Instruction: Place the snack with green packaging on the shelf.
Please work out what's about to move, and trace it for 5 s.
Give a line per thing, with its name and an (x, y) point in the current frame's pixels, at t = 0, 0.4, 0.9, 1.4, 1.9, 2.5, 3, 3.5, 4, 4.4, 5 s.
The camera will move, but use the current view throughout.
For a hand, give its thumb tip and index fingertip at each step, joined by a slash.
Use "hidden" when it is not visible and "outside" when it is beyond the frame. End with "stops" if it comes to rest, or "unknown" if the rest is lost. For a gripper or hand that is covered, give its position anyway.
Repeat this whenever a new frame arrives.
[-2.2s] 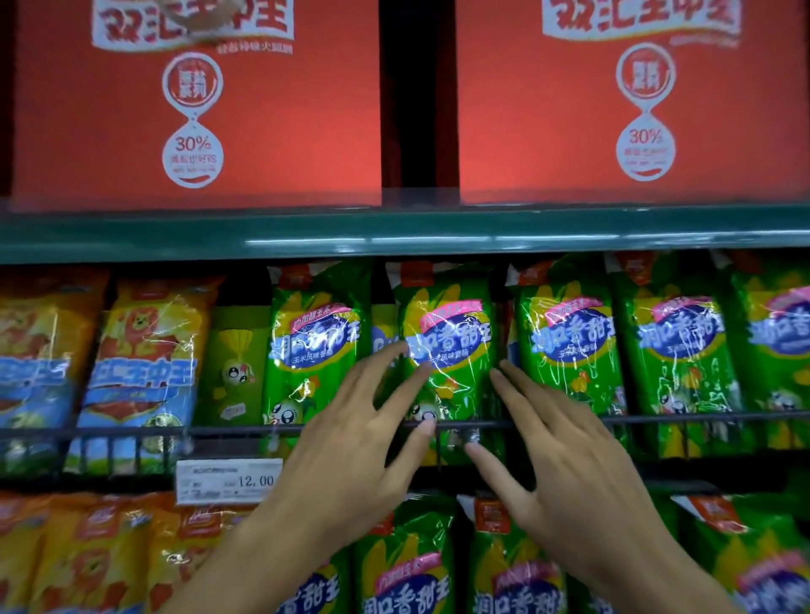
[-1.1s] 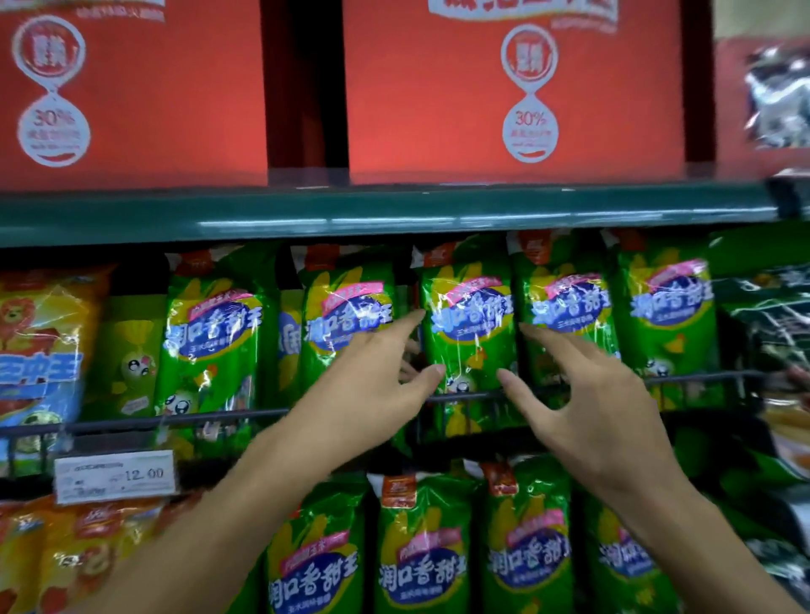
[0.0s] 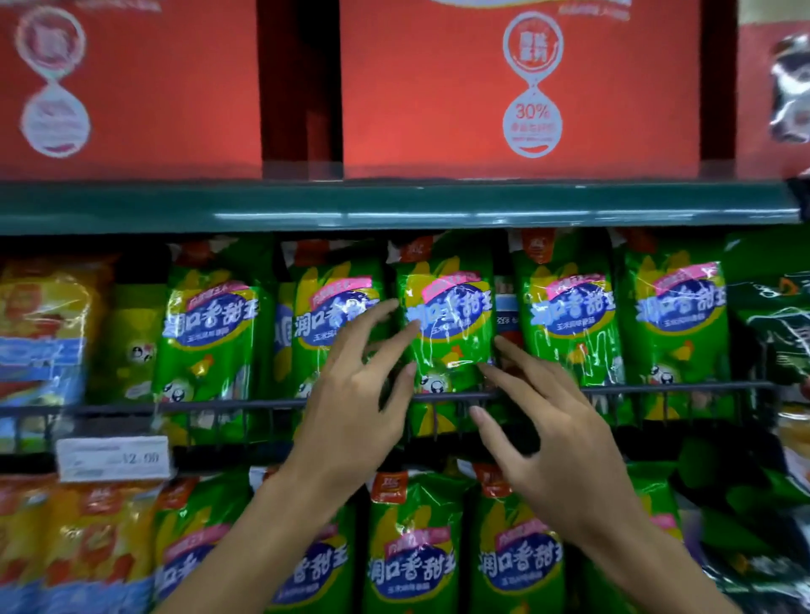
left hand: (408, 364)/(409, 318) (308, 363)/(287, 297) (305, 339)/(287, 278) (303, 364)/(293, 311) (292, 372)/(311, 322) (331, 390)/(353, 346) (411, 357)/(417, 311) (407, 341)/(405, 305) (426, 360)/(405, 304) (456, 379)/(458, 333) (559, 342)/(551, 268)
right hand: (476, 411)/(480, 366) (346, 387)/(374, 327) (352, 379)/(365, 330) (344, 392)/(351, 346) (312, 405)/(327, 341) (437, 383)/(452, 324) (490, 393)/(482, 342) (491, 397)/(484, 340) (482, 394)/(483, 340) (500, 396)/(491, 341) (615, 374)/(619, 333)

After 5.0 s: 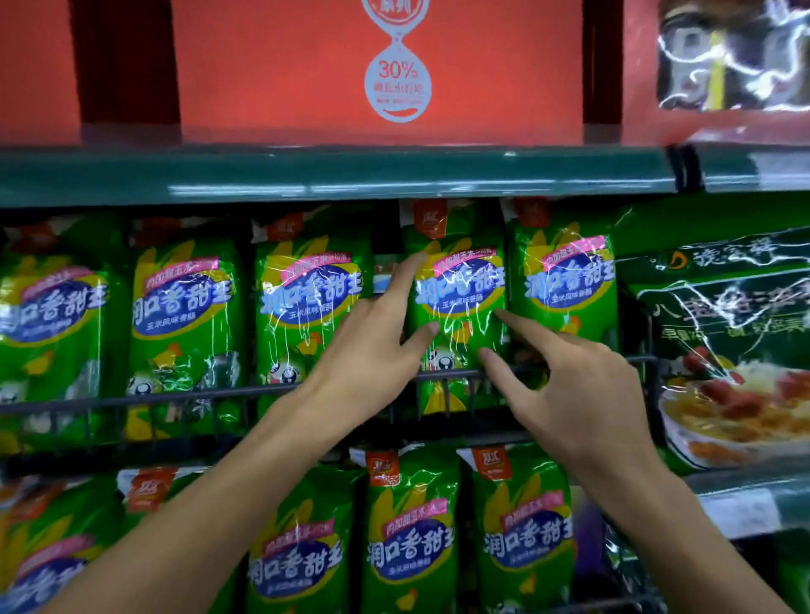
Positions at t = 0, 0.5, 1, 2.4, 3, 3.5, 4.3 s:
large green corn sausage pack: (458, 306) (441, 306) (440, 306) (437, 316) stops
large green corn sausage pack: (567, 294) (567, 294) (567, 294) (556, 291) (542, 299) (551, 305) (551, 305)
small green corn sausage pack: (525, 532) (525, 532) (525, 532) (525, 532) (525, 532) (525, 532) (539, 504)
left hand: (438, 321)/(428, 242) (419, 318)/(408, 239) (424, 350)/(415, 279) (570, 315)/(554, 245) (561, 361)/(559, 296) (538, 589)/(514, 521) (554, 584)/(513, 503)
right hand: (484, 352)/(497, 309) (481, 351)/(481, 328) (472, 367)/(474, 330) (609, 338)/(593, 288) (574, 361)/(573, 305) (616, 581)/(620, 521) (577, 533)/(566, 496)

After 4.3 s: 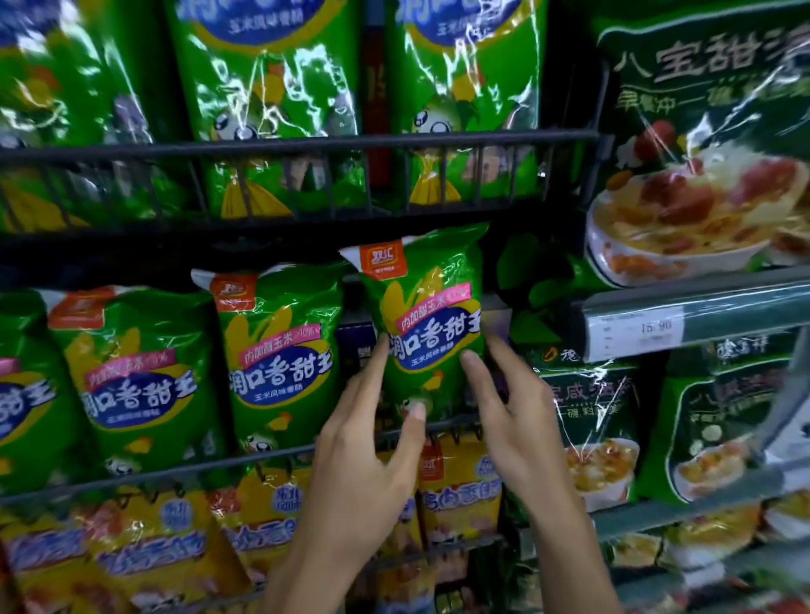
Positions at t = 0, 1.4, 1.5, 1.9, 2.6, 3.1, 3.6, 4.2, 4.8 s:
small green corn sausage pack: (427, 329) (442, 351) stops
small green corn sausage pack: (281, 365) (292, 347) (297, 338) (317, 360) (338, 358) stops
small green corn sausage pack: (137, 386) (137, 386) (137, 386) (137, 386) (137, 386) (134, 367) (153, 388) stops
small green corn sausage pack: (23, 392) (23, 392) (23, 392) (23, 392) (23, 392) (23, 392) (23, 392) (23, 392) (0, 398)
left hand: (426, 403)/(389, 327) (253, 455)/(219, 372) (257, 450)/(223, 368) (277, 461)/(255, 379) (85, 465)/(31, 400) (78, 449)/(62, 388) (108, 477)/(84, 401) (67, 477)/(54, 406) outside
right hand: (465, 356)/(460, 320) (314, 389)/(343, 336) (319, 386)/(345, 332) (339, 385)/(366, 335) (148, 456)/(190, 375) (155, 416)/(189, 349) (162, 443)/(209, 358) (124, 464)/(142, 379) outside/(76, 381)

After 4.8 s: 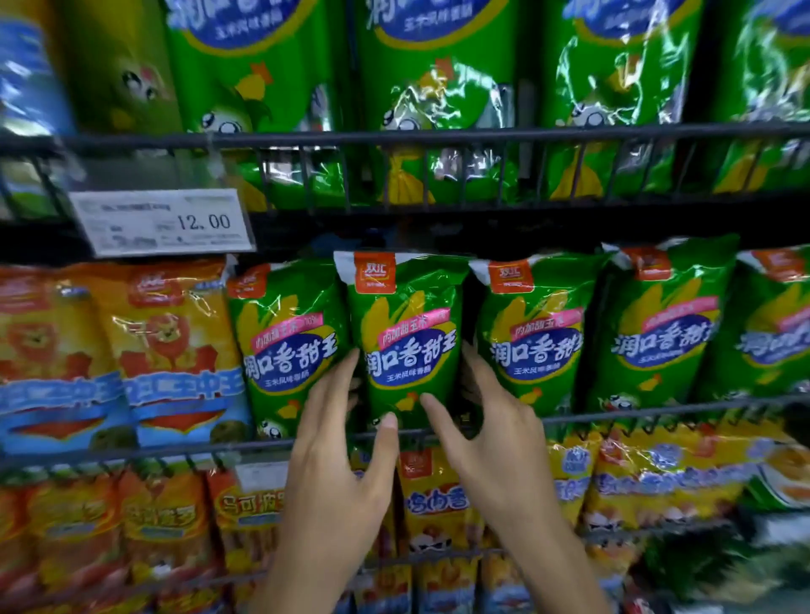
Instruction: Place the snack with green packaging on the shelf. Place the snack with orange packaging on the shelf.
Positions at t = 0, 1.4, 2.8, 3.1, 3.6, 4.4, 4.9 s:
left hand: (399, 414)/(364, 343) (270, 438)/(265, 373) outside outside outside outside outside
right hand: (422, 396)/(458, 335) (315, 416)/(333, 372) outside outside outside outside outside

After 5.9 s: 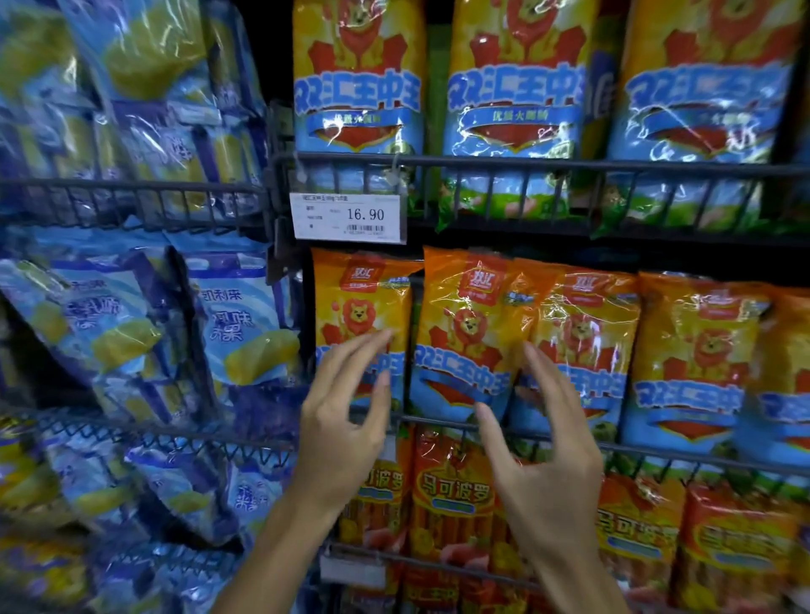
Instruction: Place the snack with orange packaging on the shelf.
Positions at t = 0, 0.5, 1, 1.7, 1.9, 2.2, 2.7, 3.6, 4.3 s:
left hand: (391, 371)/(390, 327) (431, 357)/(430, 301) (416, 364)/(421, 312) (460, 391)/(452, 326) (458, 385)/(451, 321) (460, 391)/(457, 325) (466, 342)/(450, 280) (590, 417)/(565, 335) (659, 450)/(670, 365)
right hand: (476, 413)/(528, 345) (485, 372)/(519, 328) (484, 365)/(507, 321) (466, 381)/(482, 324) (455, 386)/(475, 323) (471, 397)/(498, 328) (510, 404)/(533, 335) (584, 399)/(637, 341) (685, 420)/(722, 358)

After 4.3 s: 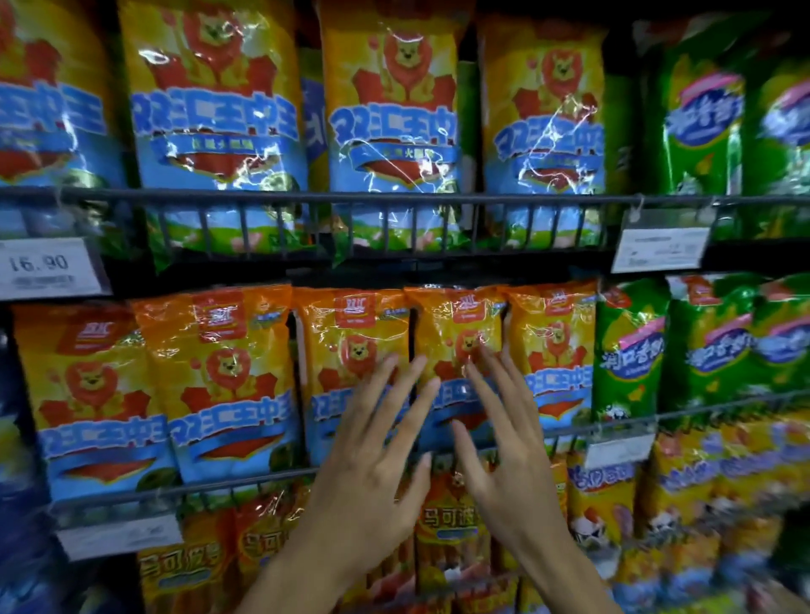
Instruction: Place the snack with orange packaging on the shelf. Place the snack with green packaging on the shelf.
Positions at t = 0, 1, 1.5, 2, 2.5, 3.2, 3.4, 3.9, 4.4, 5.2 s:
left hand: (432, 455)/(429, 375) (495, 372)/(477, 310) (615, 389)/(611, 330) (589, 369)/(578, 310) (580, 378)/(573, 315) (682, 361)/(654, 307) (738, 362)/(722, 305) (744, 364)/(732, 306) outside outside
right hand: (452, 420)/(471, 359) (512, 371)/(536, 306) (614, 367)/(632, 311) (617, 337)/(621, 287) (607, 344)/(615, 289) (699, 349)/(716, 294) (744, 348)/(765, 297) (775, 334)/(784, 286) (806, 365)/(799, 332) outside

